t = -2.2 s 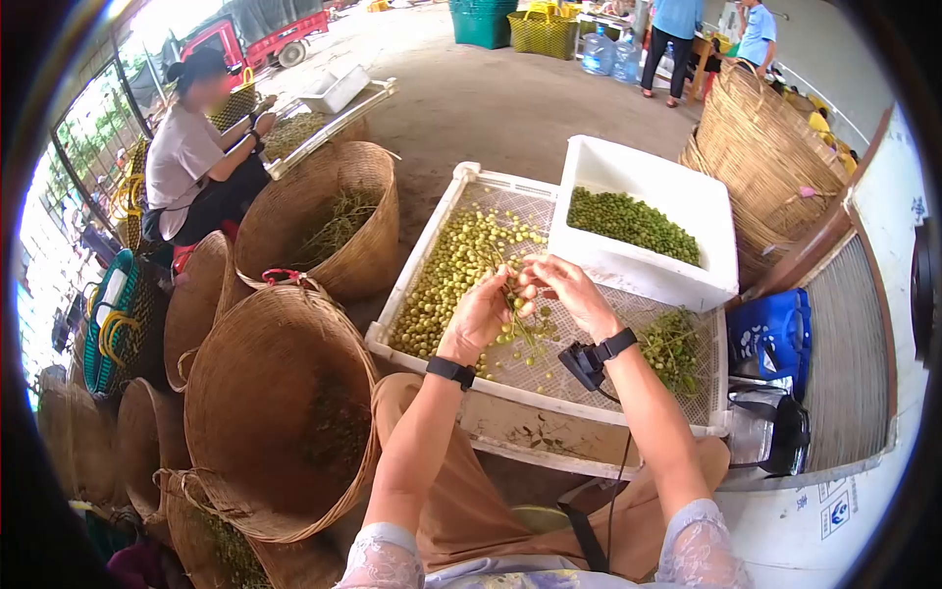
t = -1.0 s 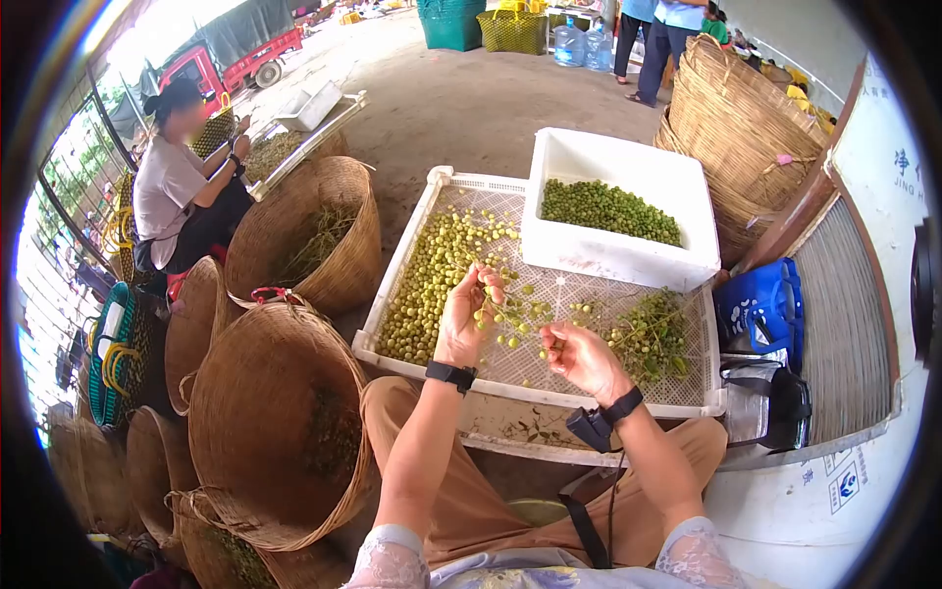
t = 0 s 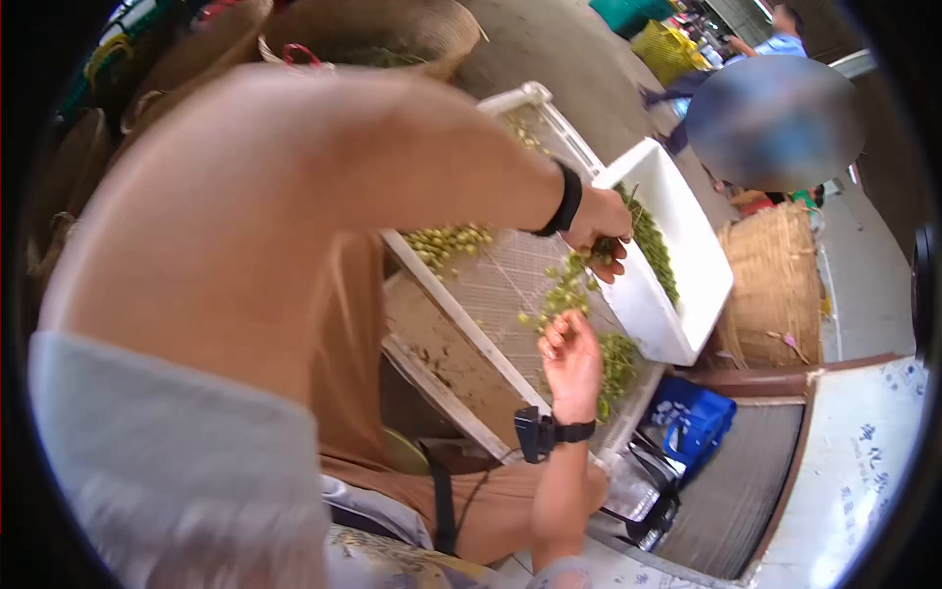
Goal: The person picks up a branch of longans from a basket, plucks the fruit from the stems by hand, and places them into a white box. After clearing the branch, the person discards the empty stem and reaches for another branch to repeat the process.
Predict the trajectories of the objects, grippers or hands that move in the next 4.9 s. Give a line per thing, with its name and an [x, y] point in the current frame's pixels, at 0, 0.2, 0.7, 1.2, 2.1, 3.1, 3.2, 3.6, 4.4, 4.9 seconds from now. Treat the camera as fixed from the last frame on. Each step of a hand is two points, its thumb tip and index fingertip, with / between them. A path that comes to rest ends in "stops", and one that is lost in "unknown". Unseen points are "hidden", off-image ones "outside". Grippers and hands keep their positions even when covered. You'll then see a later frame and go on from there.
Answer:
longan branch with green fruit: [578, 274] [590, 283] [569, 283] [557, 279] [549, 276] [541, 257] [535, 256] [534, 252] [501, 219] [450, 147]
left hand: [631, 241]/[624, 246] [651, 250]/[644, 255] [588, 221]/[593, 233] [567, 221]/[575, 230] [554, 216]/[559, 222] [549, 198]/[555, 206] [546, 196]/[552, 203] [539, 190]/[545, 196] [506, 146]/[511, 154] [456, 95]/[462, 99]
right hand: [579, 315]/[573, 320] [585, 319]/[581, 327] [594, 322]/[581, 301] [602, 326]/[592, 322] [580, 296]/[566, 292] [552, 301]/[545, 304] [561, 304]/[554, 307] [560, 291]/[551, 286] [558, 288]/[548, 281] [518, 203]/[504, 199]

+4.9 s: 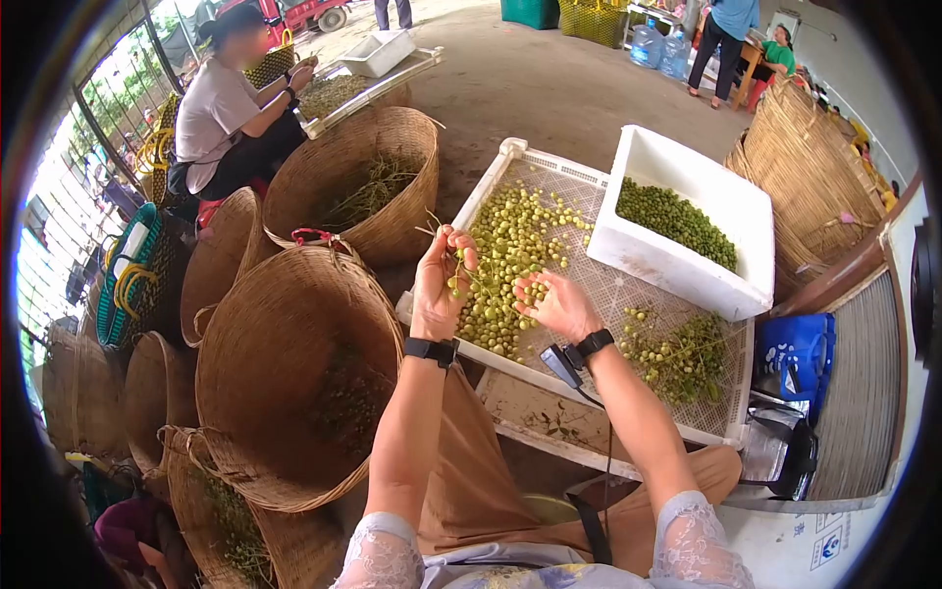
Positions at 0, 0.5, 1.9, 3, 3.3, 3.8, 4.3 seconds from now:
longan branch with green fruit: [459, 274] [442, 272] [536, 314] [621, 374] [620, 368] [624, 370] [629, 370]
left hand: [439, 230]/[445, 233] [418, 230]/[423, 234] [522, 258]/[529, 265] [629, 333]/[636, 340] stops
right hand: [543, 272]/[531, 274] [520, 294]/[515, 274] [575, 375]/[578, 373] [656, 330]/[664, 328] [695, 325]/[703, 327] [648, 342]/[657, 341] [658, 341]/[663, 340]

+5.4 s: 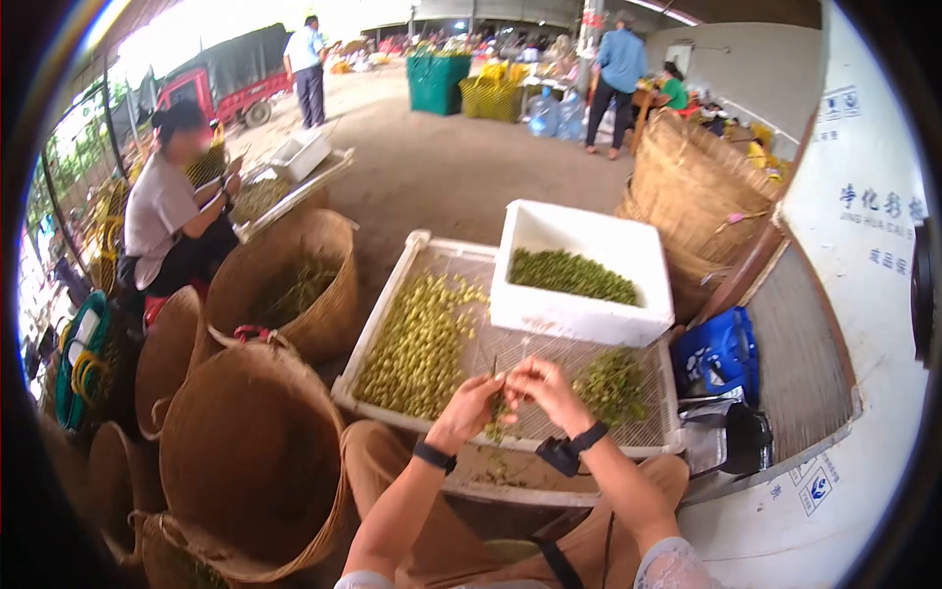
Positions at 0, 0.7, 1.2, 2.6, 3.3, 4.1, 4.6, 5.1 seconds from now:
longan branch with green fruit: [497, 409] [509, 413] [477, 406] [508, 407] [503, 413] [512, 409] stops
left hand: [501, 376]/[513, 384] [514, 381]/[524, 387] [459, 372]/[470, 379] [495, 377]/[505, 383] [495, 375]/[505, 386] [513, 380]/[529, 380] [518, 382]/[535, 376] [520, 376]/[540, 370]
right hand: [513, 378]/[514, 382] [525, 380]/[524, 383] [467, 328]/[468, 311] [520, 401]/[517, 386] [537, 400]/[538, 408] [523, 413]/[518, 412] [525, 410]/[520, 408] [532, 399]/[527, 404]

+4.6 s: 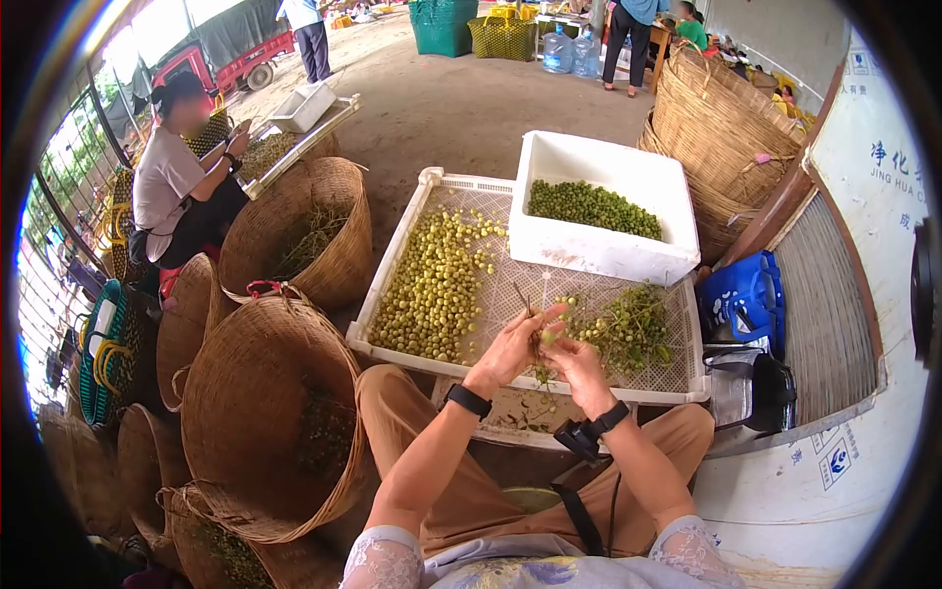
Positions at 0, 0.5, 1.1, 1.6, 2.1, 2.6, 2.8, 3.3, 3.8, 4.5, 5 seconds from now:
left hand: [537, 318]/[555, 311] [539, 311]/[561, 305] [520, 299]/[537, 302] [516, 296]/[531, 304] [522, 296]/[536, 304] [522, 296]/[537, 313] [512, 287]/[517, 305] [499, 285]/[498, 302] [523, 304]/[517, 329] [523, 304]/[522, 313] [518, 309]/[506, 324]
right hand: [545, 349]/[540, 347] [552, 336]/[548, 342] [583, 344]/[577, 349] [561, 350]/[558, 354] [562, 346]/[555, 347] [554, 358]/[559, 365] [608, 247]/[602, 249] [543, 307]/[526, 308] [557, 318]/[556, 316] [558, 340]/[540, 330] [578, 317]/[566, 317]

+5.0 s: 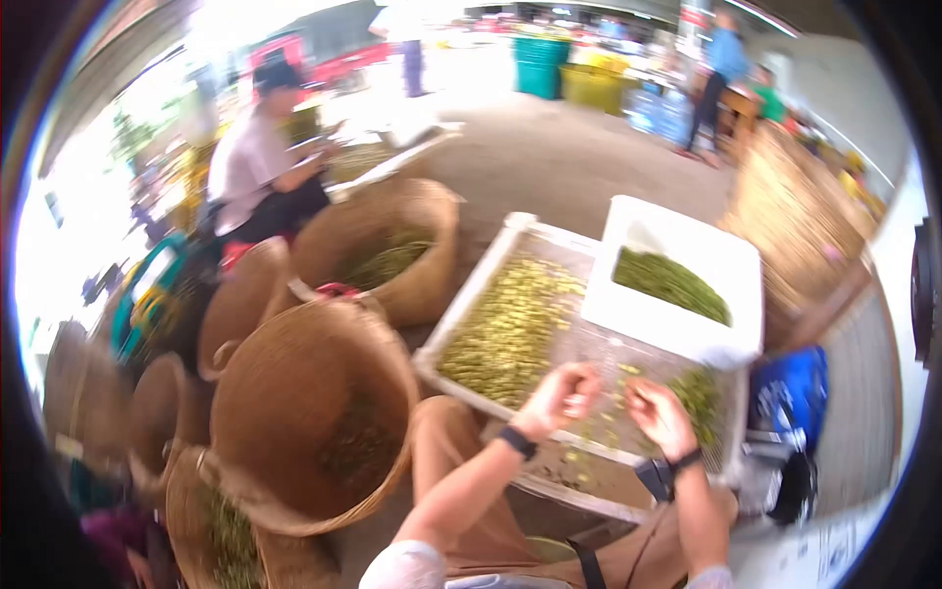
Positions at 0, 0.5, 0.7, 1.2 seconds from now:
left hand: [593, 373]/[579, 385] [574, 345]/[570, 355] [576, 348]/[573, 360] [572, 353]/[568, 364]
right hand: [642, 388]/[632, 386] [623, 377]/[610, 369] [613, 400]/[601, 395] [648, 392]/[639, 395]

